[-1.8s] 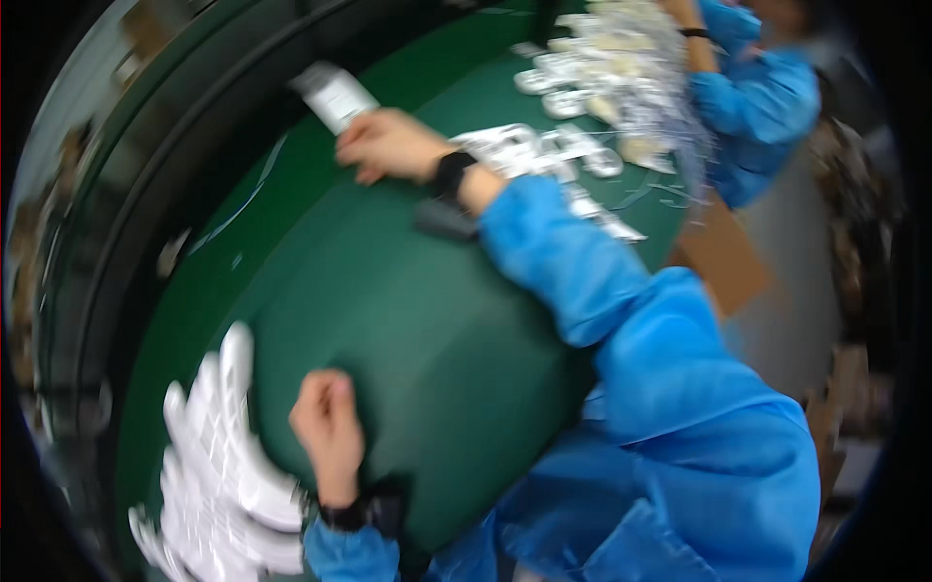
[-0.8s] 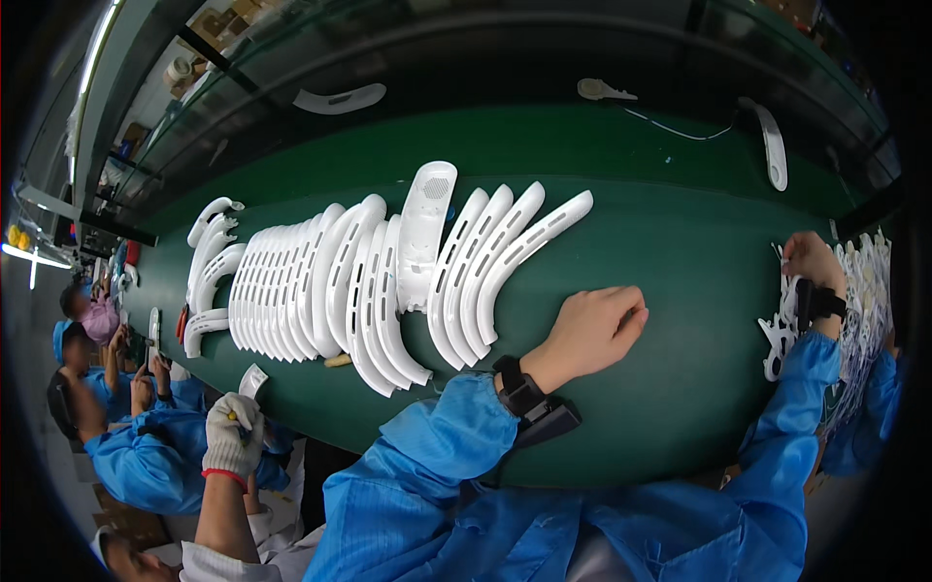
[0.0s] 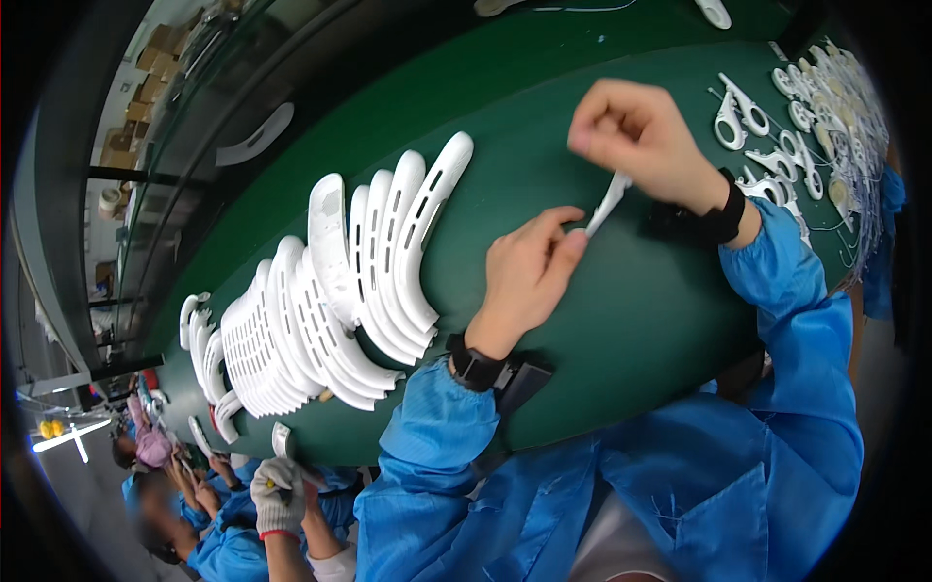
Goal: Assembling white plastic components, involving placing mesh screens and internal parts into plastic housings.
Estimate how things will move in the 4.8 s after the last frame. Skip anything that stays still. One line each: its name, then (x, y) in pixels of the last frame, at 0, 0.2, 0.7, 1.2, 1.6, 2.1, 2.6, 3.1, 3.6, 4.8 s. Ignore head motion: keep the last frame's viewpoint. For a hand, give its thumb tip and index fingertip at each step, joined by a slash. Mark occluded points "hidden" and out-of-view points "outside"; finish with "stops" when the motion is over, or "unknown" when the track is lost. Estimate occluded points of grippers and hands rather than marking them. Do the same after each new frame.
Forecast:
curved white plastic housing: (259, 138) (259, 138) (259, 138) (259, 138) (259, 138) (259, 138) (293, 92) (354, 60) (433, 28) (569, 190)
white plastic ring bracket: (613, 194) (593, 226) (591, 187) (479, 54) (426, 42) (426, 27) (443, 15) (485, 12) (585, 4) (673, 190)
left hand: (582, 233)/(576, 227) (587, 250)/(571, 248) (571, 223)/(557, 231) (571, 224)/(567, 228) (576, 210)/(576, 217) (574, 214)/(577, 217) (574, 213)/(577, 216) (567, 214)/(565, 225) (572, 216)/(569, 224) (559, 213)/(553, 149)
right hand: (573, 144)/(578, 139) (548, 205)/(552, 194) (570, 188)/(575, 178) (479, 35)/(475, 39) (413, 30)/(424, 36) (383, 20)/(412, 16) (400, 13)/outside (441, 10)/outside outside (621, 162)/(637, 166)

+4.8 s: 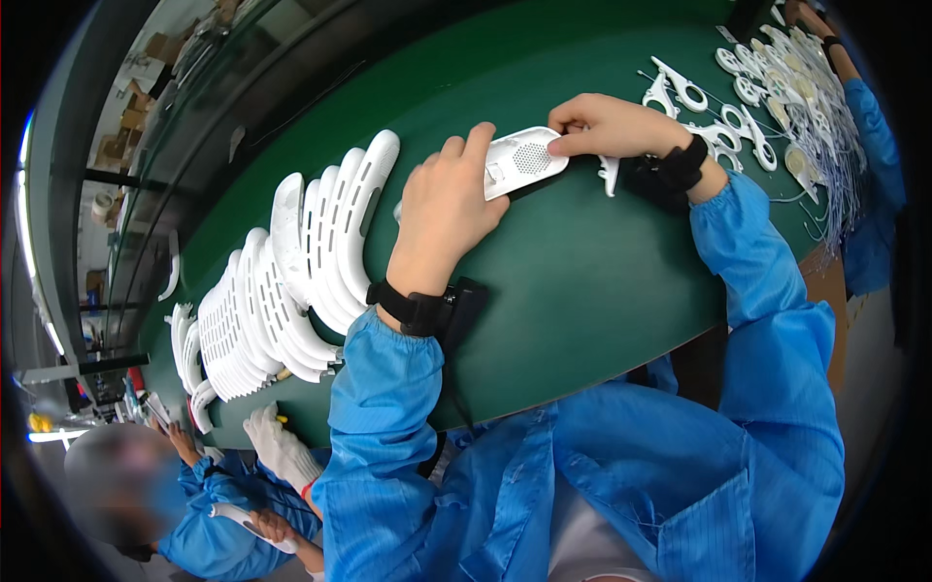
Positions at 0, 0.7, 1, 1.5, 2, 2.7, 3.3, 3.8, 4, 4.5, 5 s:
curved white plastic housing: (492, 169) (363, 197) (363, 217) (346, 223) (344, 235) stops
curved white plastic housing: hidden hidden hidden (246, 177) (246, 177) (246, 177) (274, 146) (397, 50) (472, 53) (498, 138) (502, 160)
white plastic ring bracket: (609, 170) (622, 124) (591, 113) (554, 91) (555, 95) (476, 60) (489, 65) (498, 67) (587, 90) (575, 125) (528, 158)
left hand: (494, 196)/(484, 136) (400, 198)/(375, 150) (515, 190)/(489, 154) (433, 185)/(395, 168) (430, 197)/(400, 180) (519, 169)/(506, 155) (530, 182)/(519, 163) (510, 171)/(497, 149) (492, 171)/(482, 153) (519, 153)/(508, 128) (468, 129)/(461, 108)
right hand: (553, 146)/(573, 150) (567, 98)/(574, 115) (563, 83)/(553, 75) (522, 64)/(514, 75) (528, 65)/(521, 84) (426, 62)/(434, 70) (325, 133)/(329, 125) (451, 43)/(463, 50) (525, 57)/(535, 66) (565, 112)/(542, 101) (529, 156)/(531, 151)

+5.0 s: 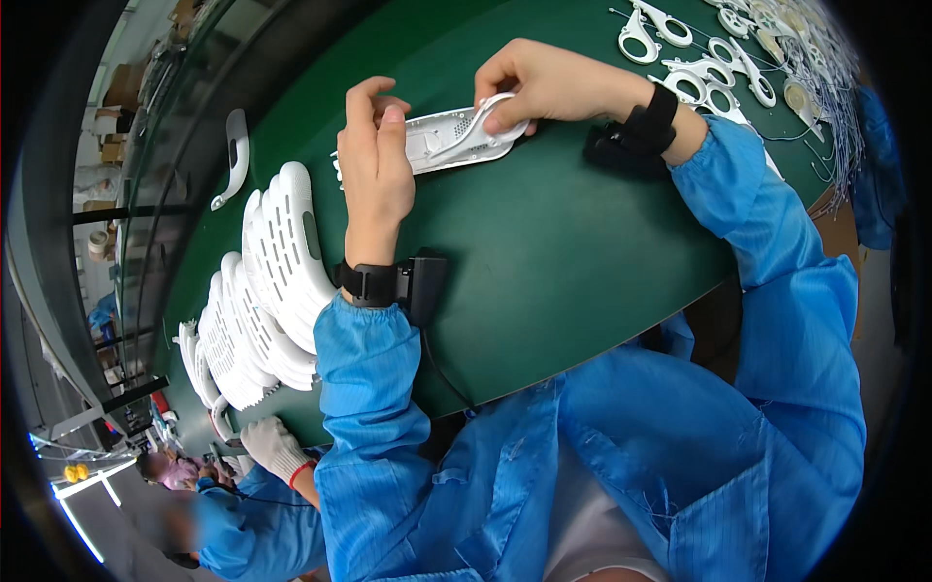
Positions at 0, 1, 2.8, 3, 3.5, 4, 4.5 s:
curved white plastic housing: (430, 143) (412, 154) outside stops
curved white plastic housing: (236, 157) (236, 157) (358, 19) (350, 8) (396, 146) (438, 168) (418, 191)
left hand: (404, 109)/(396, 87) (458, 158)/(441, 160) (495, 167)/(488, 152) (491, 160)/(489, 152) (356, 126)/(358, 108) (427, 151)/(436, 139) (467, 148)/(459, 144)
right hand: (481, 124)/(484, 117) (483, 142)/(465, 106) (356, 59)/(345, 32) (332, 31)/(335, 17) (490, 201)/(500, 177) (644, 54)/(622, 47) (689, 44)/(668, 39)

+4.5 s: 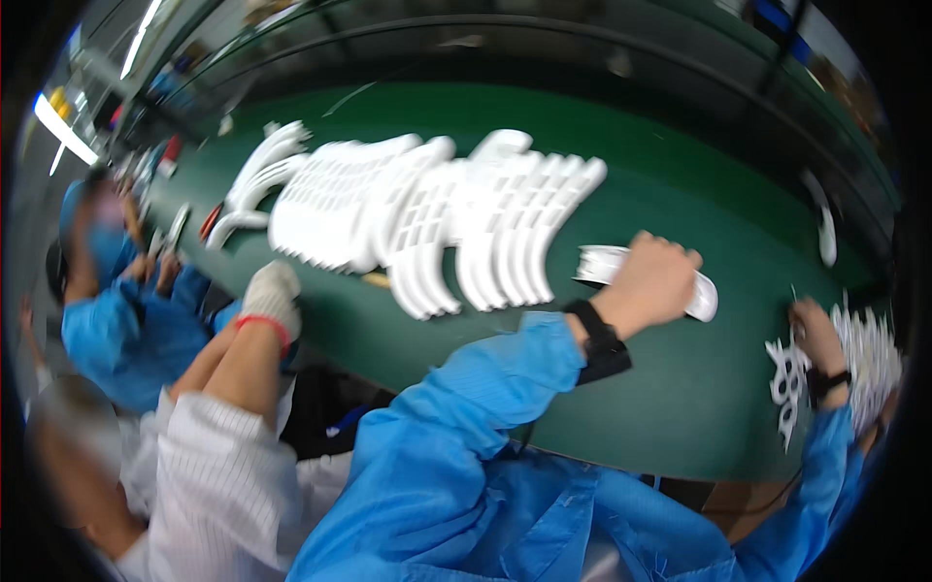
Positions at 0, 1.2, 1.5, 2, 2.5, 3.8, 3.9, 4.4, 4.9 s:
curved white plastic housing: (645, 276) (702, 297) (699, 297) (693, 295) (748, 197) (793, 177) stops
white plastic ring bracket: hidden hidden hidden hidden hidden (779, 369) (787, 352) (714, 256) (702, 276)
left hand: (682, 282)/(679, 274) (672, 302)/(663, 294) (679, 303)/(673, 293) (671, 297)/(669, 273) (713, 291)/(711, 270) (684, 300)/(682, 301) (691, 306)/(687, 304) (689, 302)/(686, 299) (680, 284)/(682, 253)
right hand: (802, 329)/(794, 317) (692, 304)/(703, 284) (689, 305)/(704, 277) (680, 295)/(695, 286) (758, 231)/(755, 249) (777, 391)/(788, 363) (782, 368)/(788, 347) (711, 267)/(726, 255) (691, 293)/(704, 275)

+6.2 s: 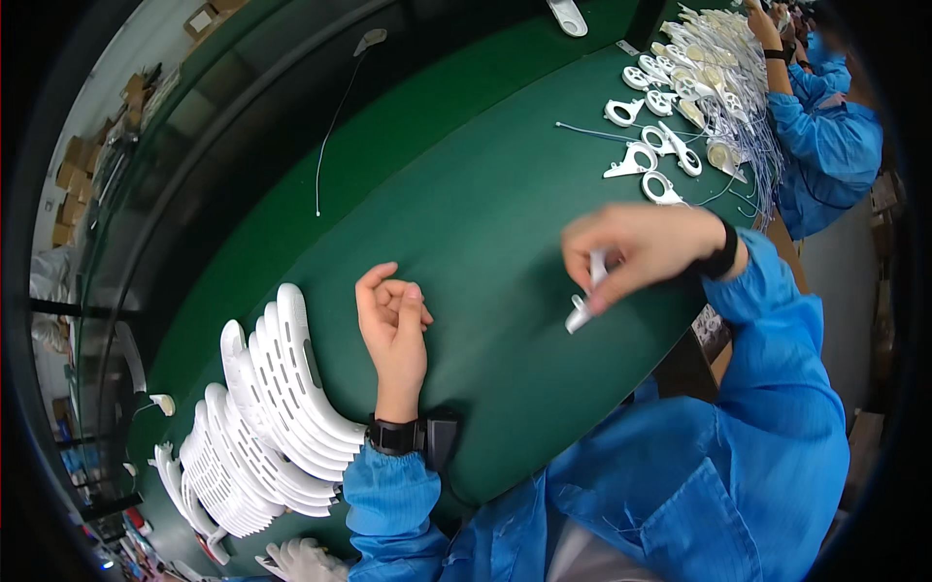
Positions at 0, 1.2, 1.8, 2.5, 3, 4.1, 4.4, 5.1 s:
curved white plastic housing: (130, 356) (130, 356) (130, 356) (130, 356) (130, 356) (130, 356) (130, 356) (239, 166)
white plastic ring bracket: (590, 291) (439, 237) (441, 240) (431, 237) (451, 183) (286, 227) (295, 209) (287, 216)
left hand: (409, 286)/(393, 262) (432, 273)/(432, 290) (427, 271)/(427, 287) (416, 271)/(421, 287) (398, 273)/(414, 282) (438, 275)/(446, 276) (440, 275)/(448, 280) (444, 279)/(450, 284)
right hand: (591, 312)/(591, 287) (448, 261)/(432, 236) (439, 244)/(424, 224) (422, 212)/(411, 215) (426, 158)/(425, 174) (245, 244)/(211, 227) (253, 230)/(212, 213) (253, 224)/(237, 197)

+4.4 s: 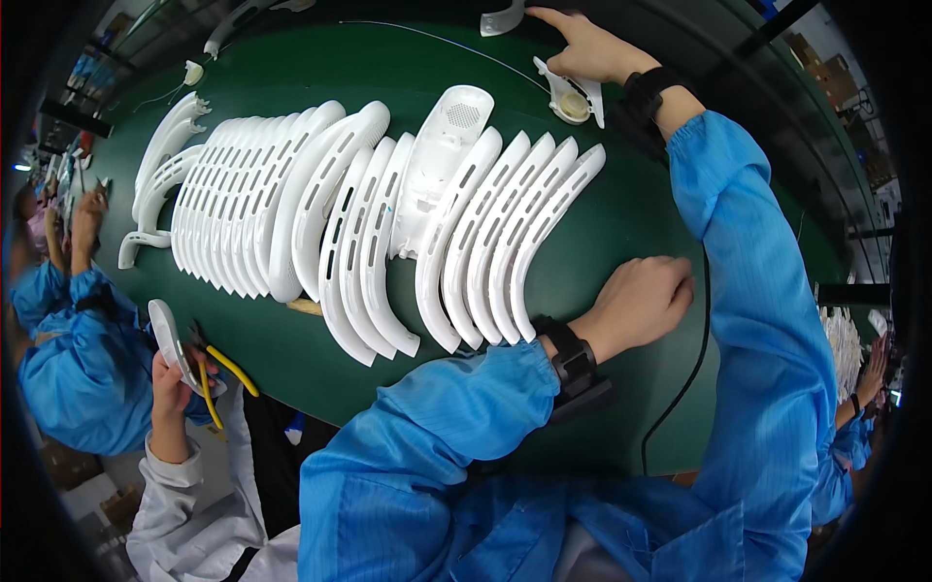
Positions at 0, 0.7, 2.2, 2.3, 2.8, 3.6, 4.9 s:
curved white plastic housing: (504, 17) (567, 2) (750, 360) (715, 340) (724, 361) (721, 347) (771, 228)
white plastic ring bracket: (591, 96) (578, 90) (704, 333) (699, 342) (688, 309) (679, 317) hidden
left hand: (682, 284)/(675, 291) (681, 289)/(673, 294) (645, 270)/(649, 258) (635, 273)/(636, 261) (646, 292)/(651, 273) (669, 331)/(661, 322) (683, 322)/(688, 304)
right hand: (543, 61)/(527, 8) (556, 60)/(554, 27) (717, 314)/(719, 291) (707, 334)/(714, 299) (691, 316)/(693, 304) (678, 328)/(687, 314) (755, 234)/(744, 233)

